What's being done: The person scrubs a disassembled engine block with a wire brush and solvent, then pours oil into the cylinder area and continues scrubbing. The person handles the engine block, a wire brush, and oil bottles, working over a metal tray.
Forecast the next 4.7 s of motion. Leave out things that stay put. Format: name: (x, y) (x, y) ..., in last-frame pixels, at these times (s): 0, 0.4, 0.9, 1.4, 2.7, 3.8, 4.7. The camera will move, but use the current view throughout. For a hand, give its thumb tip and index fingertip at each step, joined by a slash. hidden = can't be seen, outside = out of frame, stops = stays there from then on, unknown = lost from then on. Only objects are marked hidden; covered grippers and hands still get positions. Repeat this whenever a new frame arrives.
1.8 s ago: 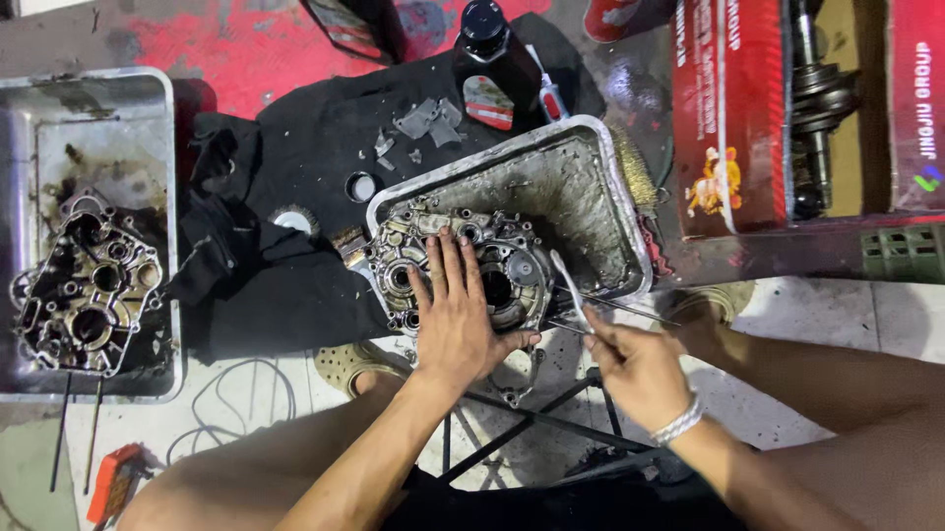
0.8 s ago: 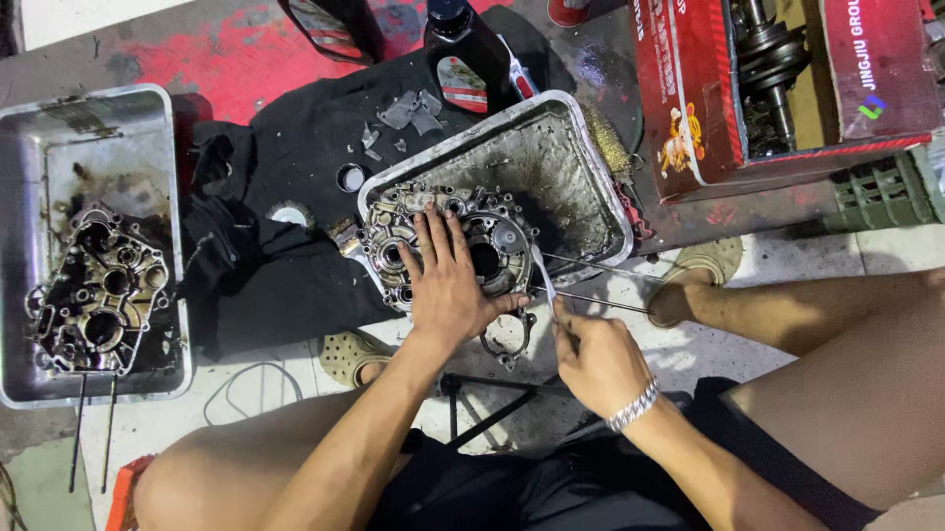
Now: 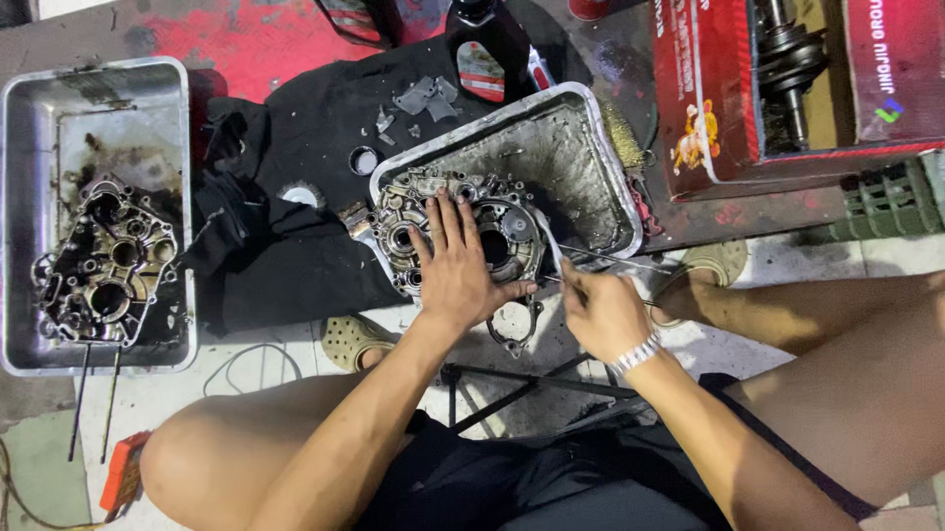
engine crankcase half with bearing and long studs: (462, 246) (458, 244) (458, 239) (481, 241) (623, 155) (434, 223) (407, 247)
small white-handled scrubbing brush: (554, 248) (588, 223) (576, 219) (567, 222) stops
small metal tray with dirty solvent: (517, 184) (517, 184) (517, 184) (517, 184) (489, 221) (519, 181) (490, 192)
left hand: (534, 291)/(454, 199) (535, 295)/(451, 200) (529, 290)/(454, 198) (451, 240)/(381, 207) (344, 169)/(319, 161) (386, 213)/(352, 224) (343, 228)/(363, 232)
right hand: (571, 291)/(568, 276) (602, 255)/(606, 232) (590, 242)/(595, 236) (544, 272)/(574, 238) (723, 227)/(708, 218) (616, 231)/(651, 189) (584, 309)/(595, 295)

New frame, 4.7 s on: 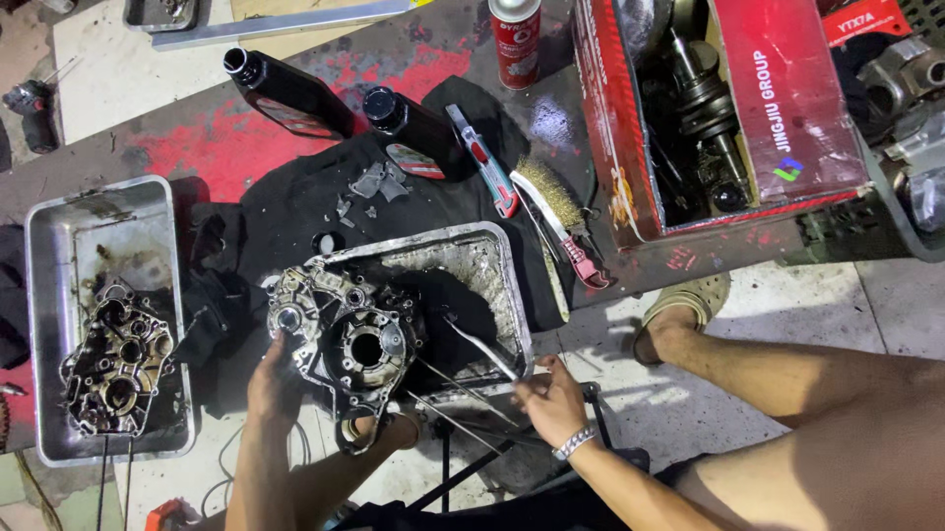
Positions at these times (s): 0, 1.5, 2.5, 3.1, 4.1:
engine crankcase half with bearing and long studs: (347, 339) (354, 309) (285, 333) (348, 291) (345, 286)
thin metal scraper rod: hidden (440, 353) (346, 360) (380, 379) (418, 382)
left hand: (279, 334)/(304, 331) (305, 320)/(290, 327) (240, 335)/(235, 333) (327, 313)/(315, 303) (329, 309)/(315, 304)
right hand: (521, 385)/(533, 367) (417, 371)/(419, 360) (341, 360)/(344, 355) (363, 361)/(359, 365) (365, 330)/(364, 334)

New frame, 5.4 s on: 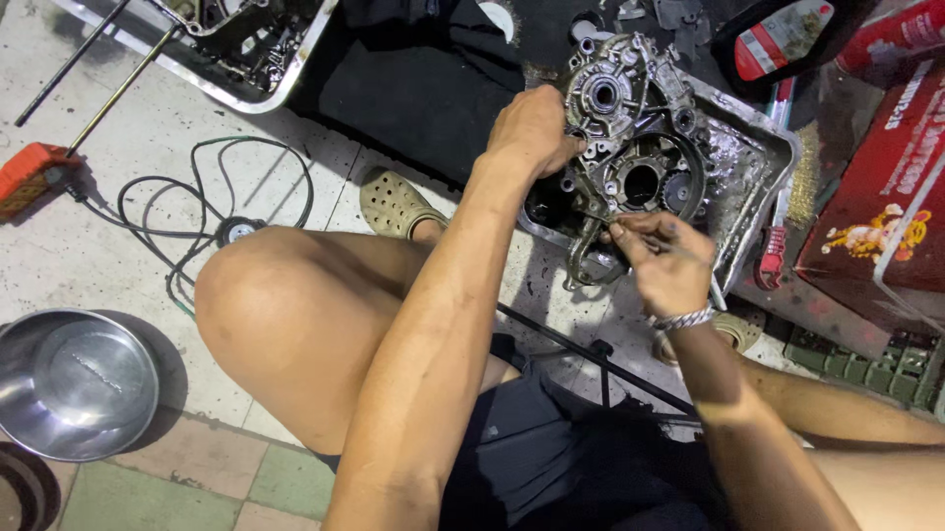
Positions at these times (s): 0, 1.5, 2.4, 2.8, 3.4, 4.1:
engine crankcase half with bearing and long studs: (632, 148) (631, 153) (619, 172) (611, 169) stops
small metal tray with dirty solvent: (682, 180) (682, 180) (682, 180) (697, 201) (715, 217) (715, 217)
thin metal scraper rod: (632, 232) (638, 245) (644, 303) (616, 285) (574, 258) (559, 244)
left hand: (582, 147)/(553, 122) (584, 149)/(552, 121) (582, 136)/(550, 105) (572, 166)/(518, 147) (563, 169)/(511, 180) (570, 168)/(527, 170)
right hand: (617, 226)/(624, 225) (606, 209)/(620, 215) (640, 319)/(691, 296) (712, 306)/(770, 257) (569, 277)/(559, 266) (556, 266)/(547, 255)

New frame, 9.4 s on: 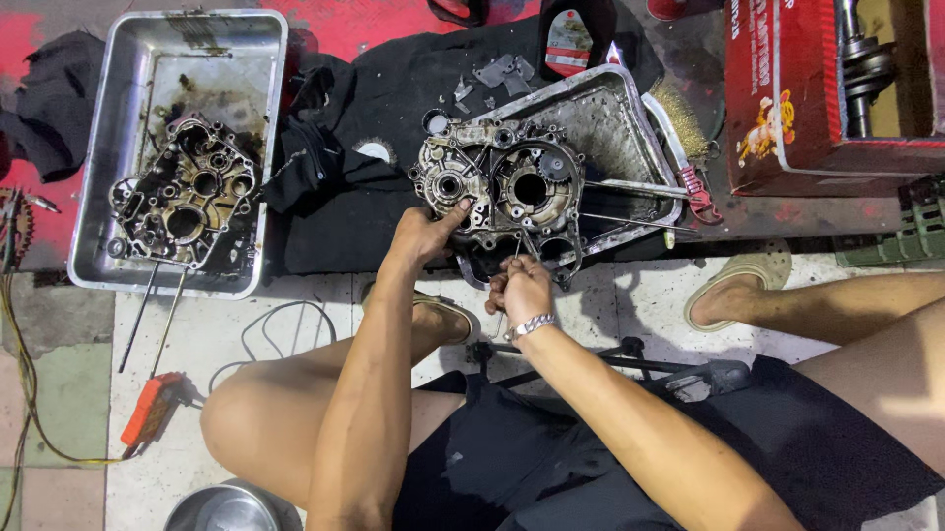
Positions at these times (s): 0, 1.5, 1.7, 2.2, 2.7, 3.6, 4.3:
thin metal scraper rod: (515, 260) (529, 301) (565, 265) (653, 223) (581, 249) (578, 261) (572, 263)
left hand: (468, 205)/(450, 232) (473, 209)/(445, 239) (472, 208)/(446, 241) (472, 213)/(448, 236) (512, 226)/(489, 217) (522, 263)/(520, 227) (524, 264)/(521, 229)
right hand: (513, 259)/(506, 267) (527, 282)/(519, 284) (571, 280)/(559, 262) (669, 211)/(619, 190) (592, 257)/(592, 250) (587, 278)/(593, 278) (584, 278)/(589, 278)

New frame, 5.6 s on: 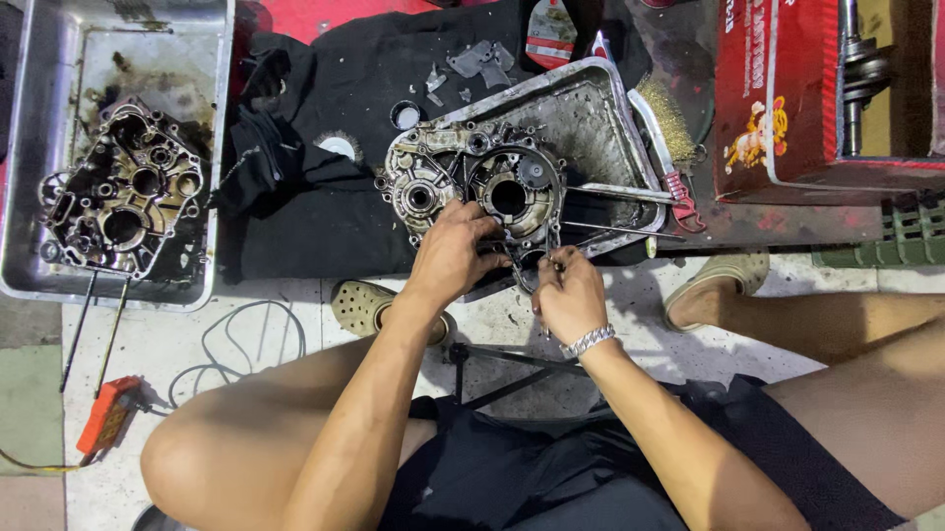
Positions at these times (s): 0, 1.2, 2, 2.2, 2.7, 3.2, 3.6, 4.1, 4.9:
thin metal scraper rod: (549, 258) (572, 141) (584, 161) (582, 145) (571, 144) (571, 182) (547, 139) (558, 129) (567, 132)
right hand: (544, 258)/(545, 260) (553, 147)/(557, 143) (573, 169)/(581, 169) (568, 162)/(567, 162) (562, 153)/(554, 149) (569, 175)/(560, 167) (517, 140)/(513, 135) (542, 131)/(534, 128) (545, 128)/(541, 128)

